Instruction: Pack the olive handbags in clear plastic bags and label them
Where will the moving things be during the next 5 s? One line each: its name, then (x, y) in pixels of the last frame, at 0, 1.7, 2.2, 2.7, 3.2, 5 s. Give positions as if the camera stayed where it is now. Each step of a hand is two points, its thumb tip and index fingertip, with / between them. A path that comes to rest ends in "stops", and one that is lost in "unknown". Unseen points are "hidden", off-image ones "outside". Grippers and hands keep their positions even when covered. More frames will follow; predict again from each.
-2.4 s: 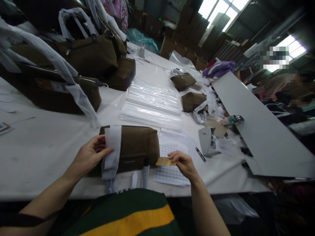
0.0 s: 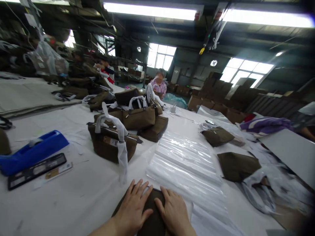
olive handbag: (150, 215) hidden hidden hidden (158, 203) hidden
clear plastic bag: (185, 170) (186, 157) (182, 155) (186, 156) (177, 166) hidden
left hand: (150, 210)/(154, 188) (170, 161)/(166, 163) (173, 165)/(174, 164) (170, 153)/(169, 151) (153, 164)/(149, 163) unknown

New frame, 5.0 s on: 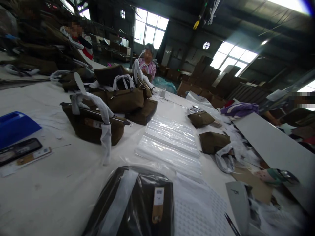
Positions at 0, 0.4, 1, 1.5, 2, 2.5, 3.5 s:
olive handbag: hidden (143, 184) (138, 210) (145, 194) (161, 153) (156, 156) (147, 162)
clear plastic bag: hidden (148, 168) (151, 175) (154, 169) (158, 156) (154, 161) (145, 173)
white label sheet: (199, 211) (199, 211) (199, 211) (199, 211) (199, 211) (199, 211) (193, 229)

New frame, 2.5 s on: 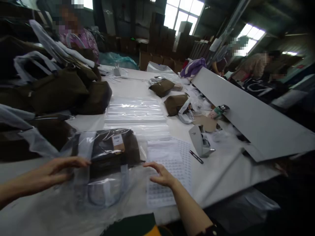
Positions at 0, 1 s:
olive handbag: (116, 138) (108, 149)
clear plastic bag: (115, 145) (109, 159)
white label sheet: (170, 172) (162, 177)
right hand: (151, 176)/(147, 166) (177, 162)/(177, 158)

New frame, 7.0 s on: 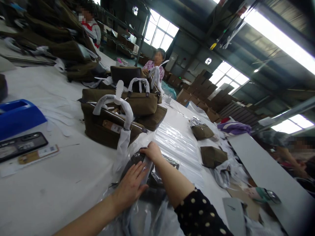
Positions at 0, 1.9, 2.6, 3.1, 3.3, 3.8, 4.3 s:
olive handbag: (147, 180) (181, 187) (179, 197) (174, 199) (176, 201) (163, 187) (175, 192)
clear plastic bag: (145, 187) (195, 180) (201, 195) (196, 193) (199, 193) (177, 174) (185, 185)
left hand: (145, 184)/(148, 169) (183, 148)/(177, 150) (171, 125)/(166, 127) (168, 137)/(159, 132) (155, 140)/(154, 120) (140, 140)/(139, 143) (158, 184)/(153, 161)
right hand: (141, 151)/(148, 147) (237, 196)/(220, 193) (262, 202)/(254, 196) (271, 193)/(271, 193) (290, 210)/(279, 196) (234, 180)/(233, 182) (236, 170)/(236, 174)

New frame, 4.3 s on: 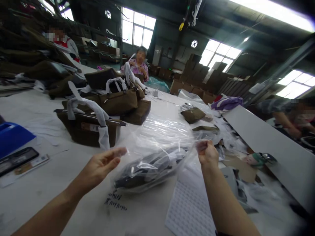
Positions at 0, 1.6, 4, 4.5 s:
olive handbag: (150, 170) (146, 158) hidden (146, 164)
clear plastic bag: (153, 161) (143, 177) hidden (145, 178)
left hand: (113, 161)/(118, 147) (104, 203)/(112, 203) unknown
right hand: (207, 139)/(207, 142) outside/(140, 226) (235, 200)/(239, 208) (138, 170)/(141, 164)

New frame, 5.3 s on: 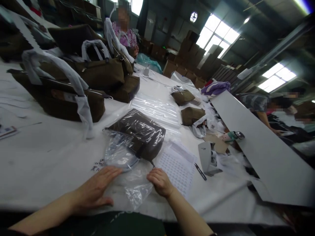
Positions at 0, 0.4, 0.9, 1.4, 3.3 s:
clear plastic bag: (134, 151) (132, 145) (129, 148) (126, 145) (128, 147)
left hand: (115, 190)/(122, 169) (105, 173)/(108, 173) (113, 151)/(112, 141) (123, 140)/(123, 137) (125, 154)/(124, 141)
right hand: (152, 177)/(146, 177) (152, 163)/(148, 164) (137, 161)/(135, 161) (132, 168)/(128, 155) (216, 167)/(222, 173)

